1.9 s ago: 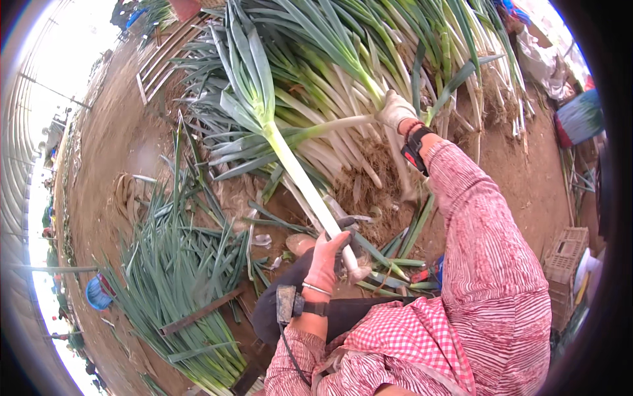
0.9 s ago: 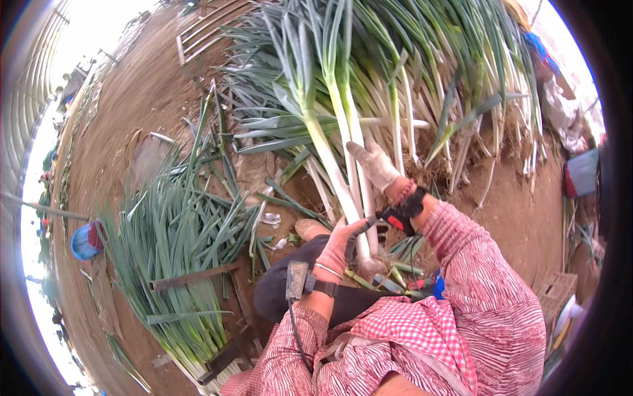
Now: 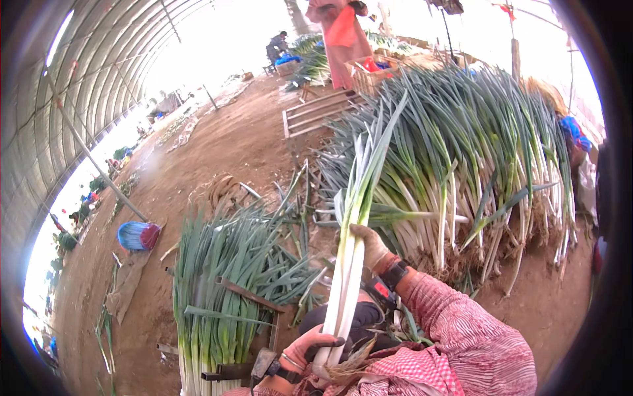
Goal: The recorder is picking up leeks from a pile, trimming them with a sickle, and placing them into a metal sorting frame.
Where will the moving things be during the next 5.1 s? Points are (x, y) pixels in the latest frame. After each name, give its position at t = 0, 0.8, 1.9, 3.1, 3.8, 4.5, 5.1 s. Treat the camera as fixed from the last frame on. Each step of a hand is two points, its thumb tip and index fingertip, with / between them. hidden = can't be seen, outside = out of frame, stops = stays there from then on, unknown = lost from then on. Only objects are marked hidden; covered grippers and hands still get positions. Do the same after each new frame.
bunch of leeks: (356, 218) (176, 310) (160, 345) (167, 349) (171, 333) (237, 240) (237, 240)
bunch of leeks: hidden hidden hidden hidden hidden (396, 218) (441, 182)
left hand: (335, 338)/(342, 332) (192, 391)/(176, 383) (180, 390)/(174, 385) (180, 382)/(173, 380) (179, 368)/(171, 369) (170, 366)/(167, 364) (315, 256)/(321, 253)
right hand: (349, 227)/(337, 232) (156, 304)/(155, 295) (189, 341)/(168, 337) (191, 350)/(174, 341) (187, 324)/(170, 310) (343, 267)/(345, 252) (438, 232)/(454, 221)

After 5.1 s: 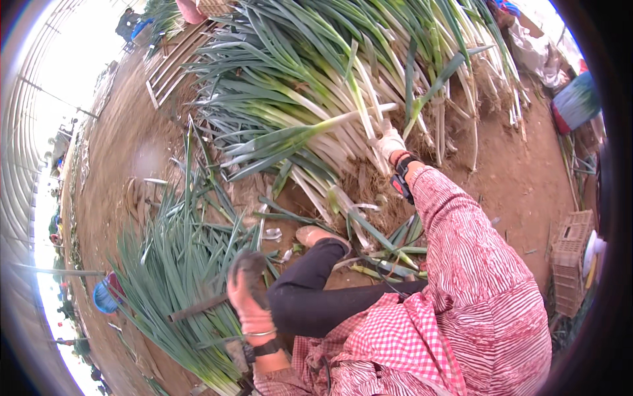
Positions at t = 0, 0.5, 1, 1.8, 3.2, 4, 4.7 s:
bunch of leeks: (351, 84) (345, 57) (348, 74) (289, 168) (250, 241) (246, 334) (190, 390)
left hand: (235, 267)/(240, 253) (322, 220)/(330, 214) (329, 215)/(337, 212) (302, 232)/(297, 217) (289, 285)/(292, 272) (308, 383)/(294, 352) outside
right hand: (369, 142)/(384, 121) (366, 112)/(375, 97) (372, 122)/(380, 109) (331, 216)/(328, 215) (279, 232)/(284, 230) (252, 254)/(244, 271) (141, 356)/(138, 343)

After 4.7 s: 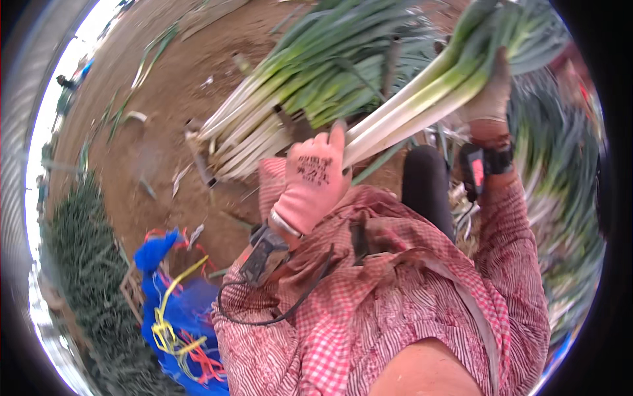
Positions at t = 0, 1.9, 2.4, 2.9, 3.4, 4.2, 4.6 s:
bunch of leeks: (450, 79) (276, 85) (271, 88) (360, 26) stops
bunch of leeks: hidden hidden hidden hidden (527, 187) (530, 172) (521, 162)
left hand: (343, 170)/(332, 125) (209, 144)/(204, 146) (223, 126)/(210, 123) (212, 119)/(205, 117) (362, 72)/(357, 73) (422, 186)/(420, 189) (431, 181)/(430, 185)
right hand: (497, 46)/(469, 31) (287, 86)/(275, 66) (281, 92)/(268, 73) (395, 94)/(398, 86) (504, 237)/(504, 237) (506, 217)/(506, 217) (494, 211)/(494, 215)

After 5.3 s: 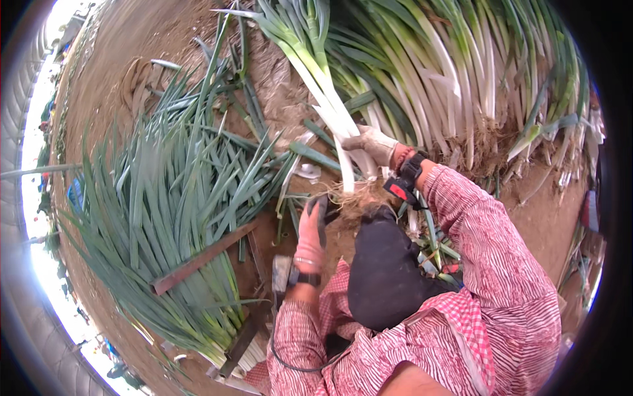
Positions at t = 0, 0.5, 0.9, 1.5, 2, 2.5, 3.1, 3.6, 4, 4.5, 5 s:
bunch of leeks: (316, 74) (278, 105) (278, 115) (273, 125) (273, 117) (261, 129) (267, 177) (171, 311) (151, 367) (185, 332) (198, 349)
left hand: (318, 201)/(322, 194) (303, 171)/(309, 165) (291, 173)/(311, 174) (315, 210)/(310, 206) (304, 221)/(291, 211) (309, 221)/(314, 215) (334, 286)/(311, 268) (270, 368)/(252, 342) outside (234, 365)/(226, 356) (251, 364)/(242, 355)
right hand: (339, 144)/(336, 135) (316, 168)/(314, 166) (316, 175)/(316, 175) (293, 171)/(289, 169) (287, 169)/(288, 173) (292, 196)/(302, 198) (279, 165)/(273, 177) (141, 254)/(138, 238) (130, 373)/(129, 361) (186, 344)/(188, 338) (197, 366)/(183, 362)

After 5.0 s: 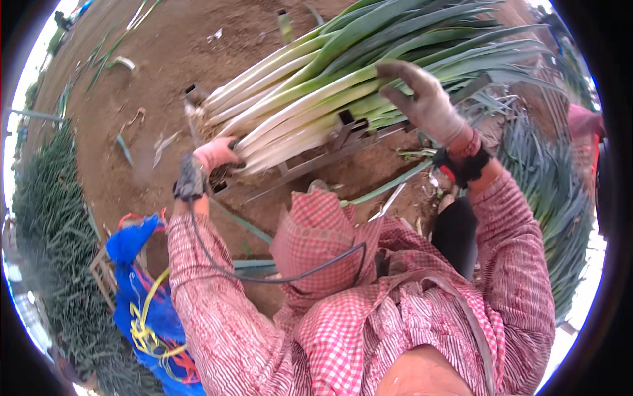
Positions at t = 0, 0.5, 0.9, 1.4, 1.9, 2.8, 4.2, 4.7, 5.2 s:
bunch of leeks: (361, 87) (354, 99) (355, 97) (353, 104) (371, 90) (359, 98) (370, 98) (370, 98) (399, 98)
left hand: (239, 163)/(238, 145) (233, 165)/(236, 150) (271, 154)/(259, 125) (283, 162)/(267, 136) (272, 148)/(260, 133) (287, 143)/(274, 131) (277, 160)/(261, 142) (279, 140)/(270, 126) (274, 136)/(266, 124)
right hand: (380, 90)/(376, 63) (361, 95)/(356, 75) (352, 89)/(351, 75) (359, 101)/(352, 89) (388, 88)/(383, 79) (376, 93)/(380, 89) (379, 112)/(379, 101) (370, 94)/(374, 85) (458, 97)/(451, 69)

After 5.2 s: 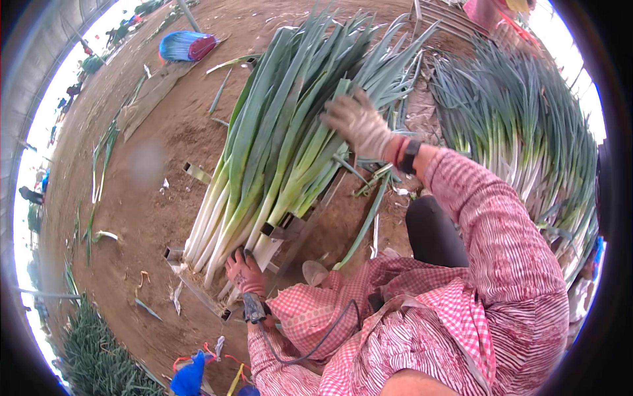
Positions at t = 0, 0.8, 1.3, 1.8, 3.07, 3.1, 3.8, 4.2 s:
bunch of leeks: (297, 178) (301, 157) (368, 125) stops
bunch of leeks: hidden hidden (525, 155) (528, 164) (541, 146) stops
torn green leek leaf: hidden hidden (472, 147) (493, 160) stops
left hand: (244, 255)/(234, 249) (229, 265)/(217, 259) (232, 207)/(223, 199) (398, 175)/(398, 174) (479, 138)/(473, 142) (488, 142)/(482, 146) (501, 196)/(497, 192) (513, 195)/(510, 191)
right hand: (342, 132)/(318, 118) (347, 81)/(336, 69) (473, 162)/(476, 156) (515, 203)/(520, 204) (518, 184)/(515, 185) (519, 184)/(516, 185) (511, 205)/(505, 206) (523, 165)/(517, 164)

